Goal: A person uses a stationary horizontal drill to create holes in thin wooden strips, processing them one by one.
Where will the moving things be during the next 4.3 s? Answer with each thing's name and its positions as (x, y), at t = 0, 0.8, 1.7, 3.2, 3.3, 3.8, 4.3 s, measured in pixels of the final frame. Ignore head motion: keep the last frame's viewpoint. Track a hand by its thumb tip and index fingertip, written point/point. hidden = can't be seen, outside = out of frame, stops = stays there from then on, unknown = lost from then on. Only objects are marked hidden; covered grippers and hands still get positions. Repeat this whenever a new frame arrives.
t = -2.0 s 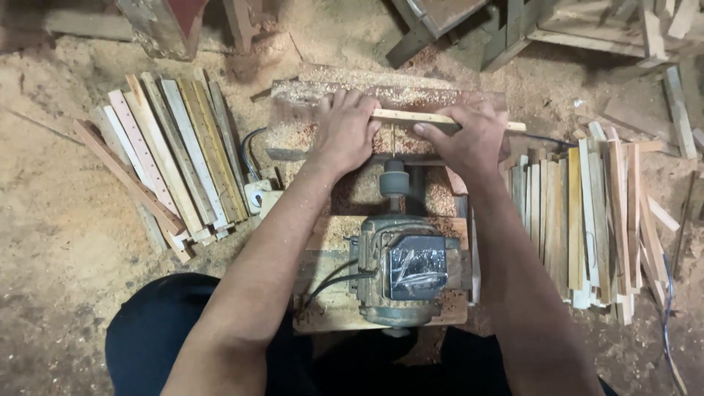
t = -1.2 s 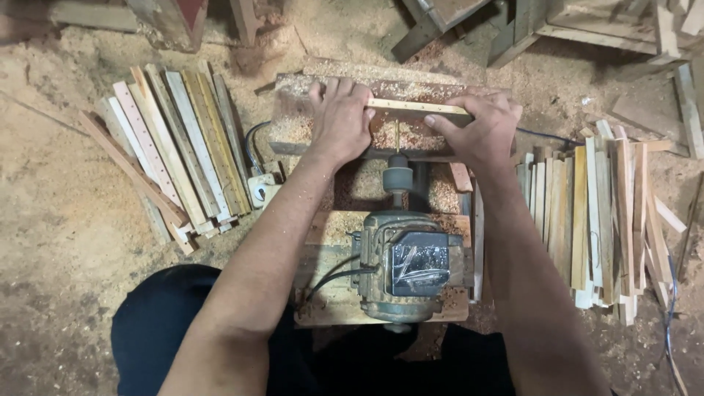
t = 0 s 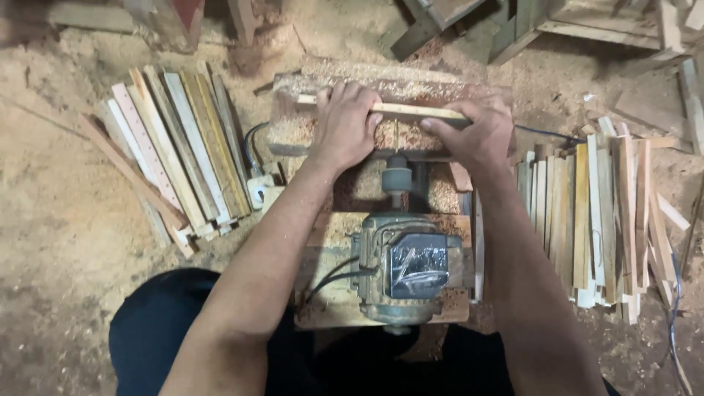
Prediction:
tan and brown wooden strip with holes: (398, 109) (381, 107) (366, 105) (345, 106) (344, 107) (329, 104) (329, 105)
right hand: (426, 131)/(441, 116) (409, 123)/(422, 107) (423, 123)/(431, 104) (417, 125)/(424, 114) (417, 125)/(424, 114) (408, 123)/(412, 109) (410, 125)/(413, 113)

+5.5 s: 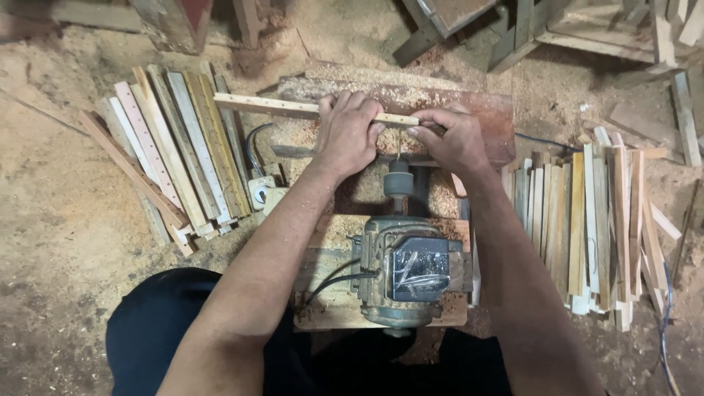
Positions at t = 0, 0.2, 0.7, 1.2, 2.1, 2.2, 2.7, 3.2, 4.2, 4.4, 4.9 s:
tan and brown wooden strip with holes: (317, 110) (319, 108) (258, 171) (169, 157) (154, 155) stops
white wooden strip: hidden hidden hidden hidden hidden hidden hidden hidden (577, 213) (511, 171) (433, 124)
left hand: (383, 128)/(377, 125) (340, 124)/(328, 110) (251, 173)/(248, 162) (149, 163)/(148, 159) (261, 125)/(265, 111) (325, 143)/(325, 122) (585, 252)/(578, 204) (555, 268)/(534, 256) (509, 228)/(521, 218) (428, 187)/(432, 155) (360, 126)/(362, 114)
right hand: (415, 134)/(417, 120) (414, 130)/(413, 116) (268, 221)/(282, 210) (180, 204)/(182, 195) (257, 173)/(260, 150) (320, 184)/(319, 147) (543, 239)/(545, 253) (475, 243)/(474, 243) (609, 200)/(584, 207) (547, 153)/(522, 177) (461, 124)/(456, 153)

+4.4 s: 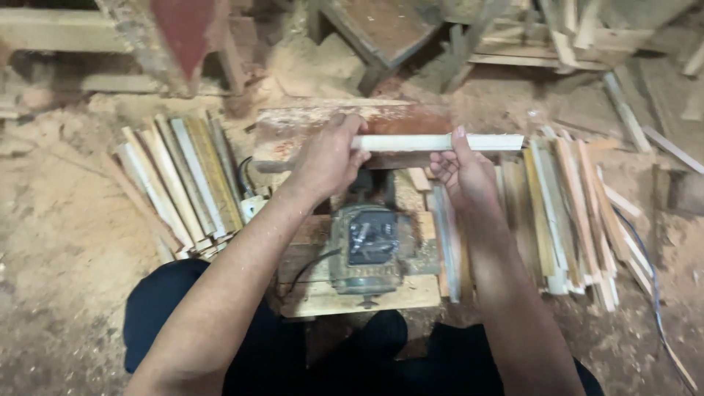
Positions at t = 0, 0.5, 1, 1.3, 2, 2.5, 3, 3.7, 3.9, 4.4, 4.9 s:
white wooden strip: (429, 143) (379, 125) (404, 124) (412, 125) (414, 128) (403, 127) (403, 129) (390, 127) (390, 127) (377, 126) (376, 126)
left hand: (363, 158)/(362, 134) (324, 134)/(325, 125) (336, 135)/(339, 120) (344, 135)/(344, 124) (346, 136)/(346, 132) (346, 136)/(341, 128) (346, 139)/(339, 133) (341, 135)/(336, 128) stops
right hand: (459, 129)/(447, 152) (398, 120)/(400, 145) (364, 134)/(374, 113) (369, 132)/(380, 115) (376, 135)/(384, 127) (364, 135)/(374, 122) (364, 139)/(374, 124) (368, 134)/(378, 118) (367, 135)/(377, 121) (372, 134)/(384, 115) (376, 134)/(386, 121)

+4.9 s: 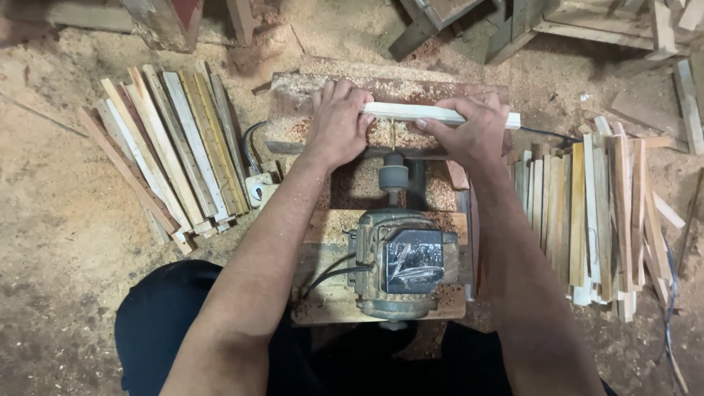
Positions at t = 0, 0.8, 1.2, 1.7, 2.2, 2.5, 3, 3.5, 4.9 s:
white wooden strip: (424, 113) (409, 111) (409, 117) (396, 110) (393, 111) (388, 109) (378, 108) (369, 105) (345, 107)
right hand: (422, 123)/(437, 108) (418, 126)/(433, 108) (416, 132)/(431, 116) (419, 124)/(434, 105) (416, 126)/(430, 109) (422, 124)/(439, 100) (413, 124)/(426, 108) (419, 121)/(432, 102) (410, 124)/(419, 105)

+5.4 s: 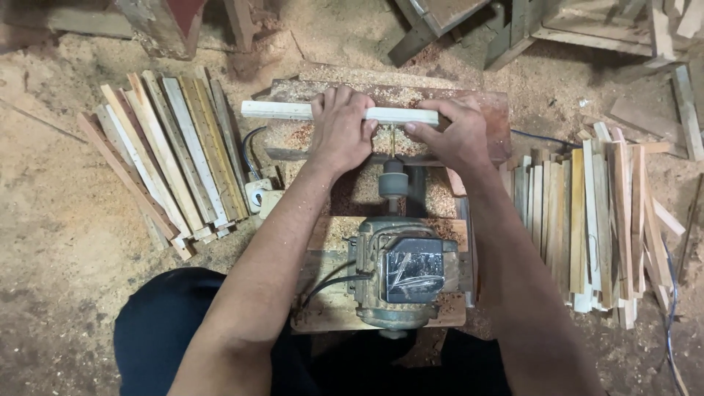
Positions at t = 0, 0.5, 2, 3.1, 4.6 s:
white wooden strip: (340, 112) (325, 112) (310, 116) (465, 122) (463, 124)
right hand: (410, 129)/(423, 107) (411, 129)/(418, 112) (406, 133)/(408, 117) (411, 129)/(424, 109) (402, 131)/(419, 113)

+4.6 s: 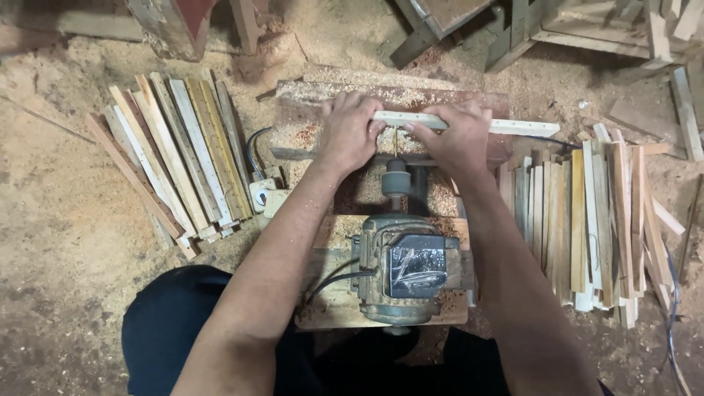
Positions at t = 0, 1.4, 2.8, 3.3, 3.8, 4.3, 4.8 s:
white wooden strip: (464, 123) (447, 124) (430, 127) (418, 119) (410, 123) (400, 119) (397, 119)
right hand: (405, 130)/(422, 112) (419, 131)/(431, 118) (419, 135)/(433, 123) (427, 128)/(441, 117) (425, 132)/(439, 121) (418, 130)/(431, 114) (417, 129)/(429, 117)

